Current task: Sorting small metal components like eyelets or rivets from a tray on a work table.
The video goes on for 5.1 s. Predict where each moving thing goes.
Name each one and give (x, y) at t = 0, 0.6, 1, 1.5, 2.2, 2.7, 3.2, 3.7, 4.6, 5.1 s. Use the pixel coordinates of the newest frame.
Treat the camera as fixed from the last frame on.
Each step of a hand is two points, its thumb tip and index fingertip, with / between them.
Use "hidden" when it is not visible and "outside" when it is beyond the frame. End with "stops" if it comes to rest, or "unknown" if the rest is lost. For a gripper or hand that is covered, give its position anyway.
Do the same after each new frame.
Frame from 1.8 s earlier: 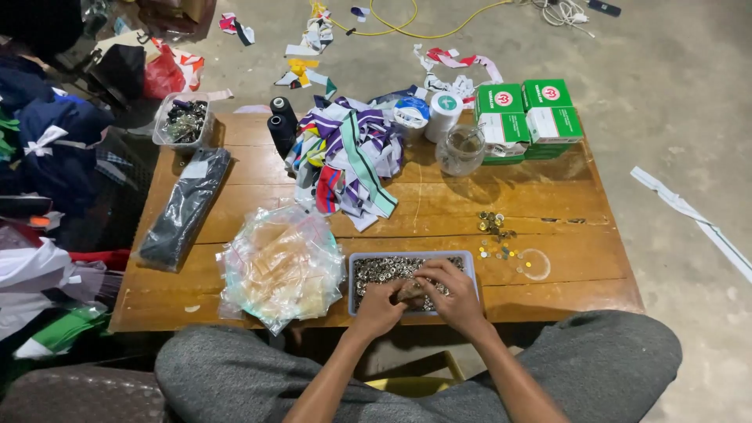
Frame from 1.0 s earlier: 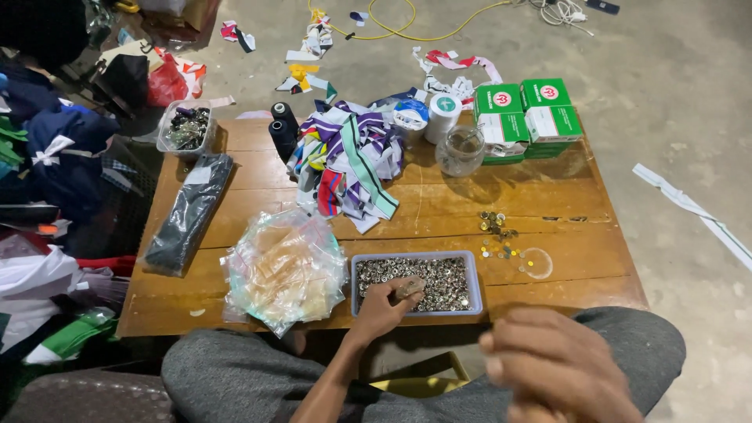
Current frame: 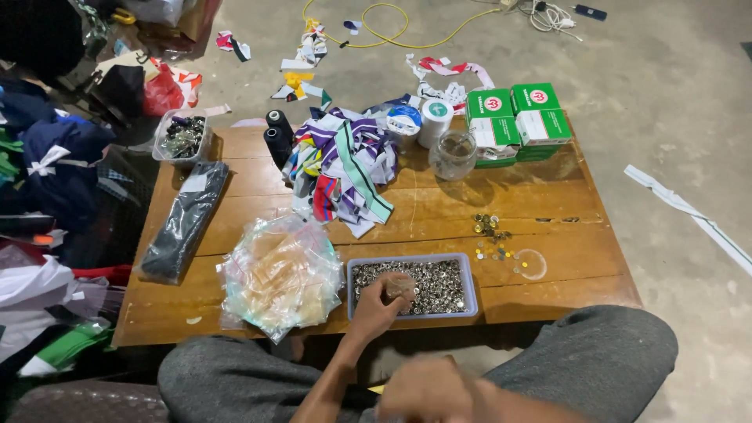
left hand: (413, 297)/(408, 284) (403, 281)/(400, 274) (408, 283)/(400, 274) (409, 288)/(404, 277) (410, 288)/(404, 277) (411, 289)/(405, 276) (411, 288)/(404, 274) (412, 291)/(405, 276) (415, 294)/(408, 280) (399, 280)/(398, 280)
right hand: (394, 395)/(388, 398) (425, 295)/(419, 288) (423, 288)/(418, 279) (425, 279)/(420, 272) (425, 284)/(418, 272) (420, 286)/(416, 273) (425, 279)/(425, 266) (427, 280)/(424, 266) (419, 275)/(422, 268) (437, 266)/(431, 261)

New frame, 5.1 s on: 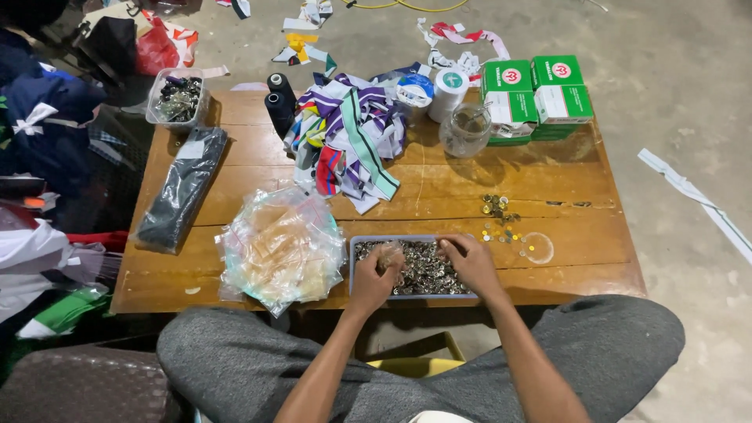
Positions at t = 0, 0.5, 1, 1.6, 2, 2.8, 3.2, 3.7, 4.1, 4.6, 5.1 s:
small clear plastic bag of metal parts: (390, 257) (388, 259) (395, 263) (396, 257) (392, 255) (392, 258) (406, 269) (395, 259) (394, 258) (394, 263) (403, 269)
left hand: (401, 260)/(401, 259) (401, 257)/(399, 252) (410, 269)/(405, 260) (406, 265)/(403, 244) (406, 264)/(399, 244) (407, 259)/(404, 249) (413, 275)/(415, 263) (412, 267)/(404, 250) (410, 265)/(399, 250) (413, 267)/(404, 255) (418, 277)/(408, 265)
right hand: (441, 247)/(435, 242) (421, 260)/(414, 254) (428, 253)/(426, 244) (421, 267)/(417, 254) (430, 262)/(424, 256) (430, 255)/(426, 248) (424, 262)/(422, 256) (430, 266)/(426, 256) (430, 272)/(421, 265) (431, 267)/(423, 262) (426, 260)/(423, 253)

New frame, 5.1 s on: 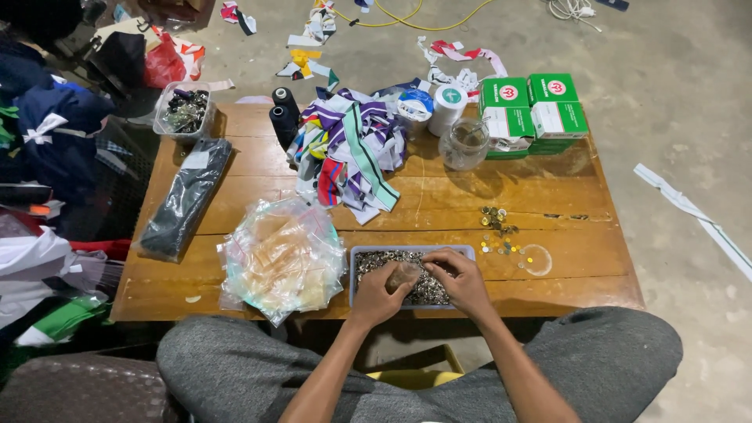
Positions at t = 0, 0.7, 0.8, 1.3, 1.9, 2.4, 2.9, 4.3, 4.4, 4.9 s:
small clear plastic bag of metal parts: (403, 276) (380, 265) (384, 258) (394, 263) (393, 263) (391, 262) (390, 269) (390, 261) stops
left hand: (417, 284)/(408, 273) (399, 262)/(389, 251) (402, 267)/(388, 247) (407, 273)/(396, 251) (406, 273)/(397, 262) (401, 267)/(398, 252) (407, 268)/(401, 259) (404, 271)/(394, 248) (401, 269)/(394, 248) (402, 264)/(398, 249)
right hand: (426, 267)/(423, 260) (433, 295)/(430, 285) (430, 293)/(426, 281) (434, 273)/(425, 265) (434, 265)/(427, 253) (432, 267)/(427, 255) (429, 271)/(422, 266) (443, 265)/(433, 254) (446, 265)/(434, 252) (437, 269)/(430, 259)

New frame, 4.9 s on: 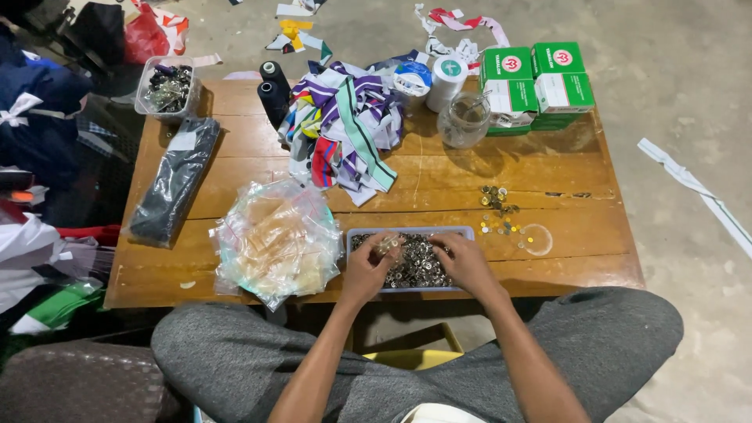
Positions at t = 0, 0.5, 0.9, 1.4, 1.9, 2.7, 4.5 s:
small clear plastic bag of metal parts: (387, 247) (389, 248) (390, 251) (402, 269) (395, 258) (392, 254) (387, 257)
left hand: (400, 249)/(395, 233) (407, 256)/(397, 235) (407, 257)/(399, 238) (415, 276)/(409, 265) (407, 255)/(403, 252) (407, 254)/(403, 245) (402, 260)/(397, 250)
right hand: (436, 251)/(428, 241) (430, 258)/(425, 247) (428, 254)/(424, 246) (413, 255)/(411, 249) (420, 270)/(417, 260) (430, 260)/(422, 254) (624, 134)/(632, 109)

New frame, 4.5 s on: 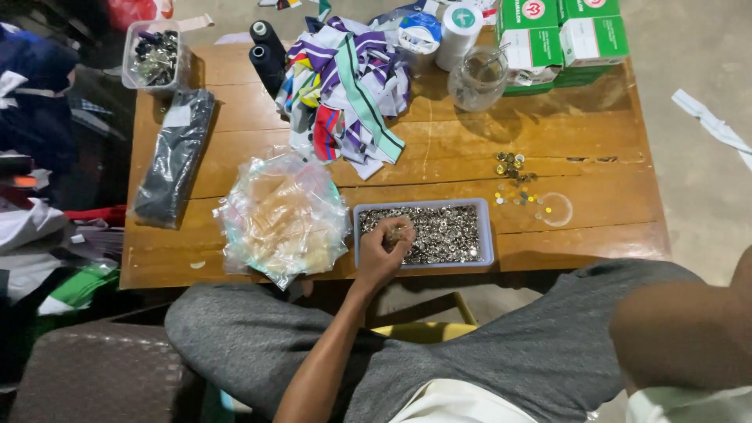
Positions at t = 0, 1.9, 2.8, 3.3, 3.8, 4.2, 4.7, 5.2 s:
right hand: (665, 94)/(677, 63) (703, 173)/(679, 100) (437, 237)/(429, 229) (437, 240)/(431, 230) (437, 233)/(430, 227) (433, 223)/(427, 216) (366, 368)/(377, 362) outside/(403, 422)

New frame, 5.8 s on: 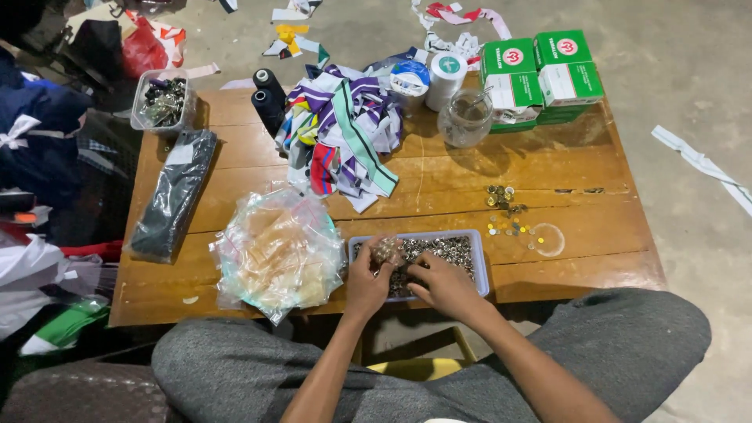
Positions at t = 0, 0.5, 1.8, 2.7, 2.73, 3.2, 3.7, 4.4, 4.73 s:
small clear plastic bag of metal parts: (385, 251) (390, 258) (396, 260) (406, 269) (406, 270) (407, 267) (408, 268) (396, 262) (395, 263)
left hand: (391, 257)/(387, 234) (409, 259)/(398, 245) (409, 268)/(399, 249) (414, 280)/(416, 258) (415, 281)/(417, 257) (404, 282)/(416, 256) (417, 281)/(418, 262) (414, 263)/(406, 253) (415, 263)/(408, 251)
right hand: (413, 285)/(408, 272) (426, 269)/(416, 263) (431, 274)/(426, 269) (422, 269)/(417, 258) (422, 269)/(416, 257) (425, 264)/(416, 255) (425, 264)/(417, 252) (431, 271)/(426, 262) (431, 272)/(424, 261)

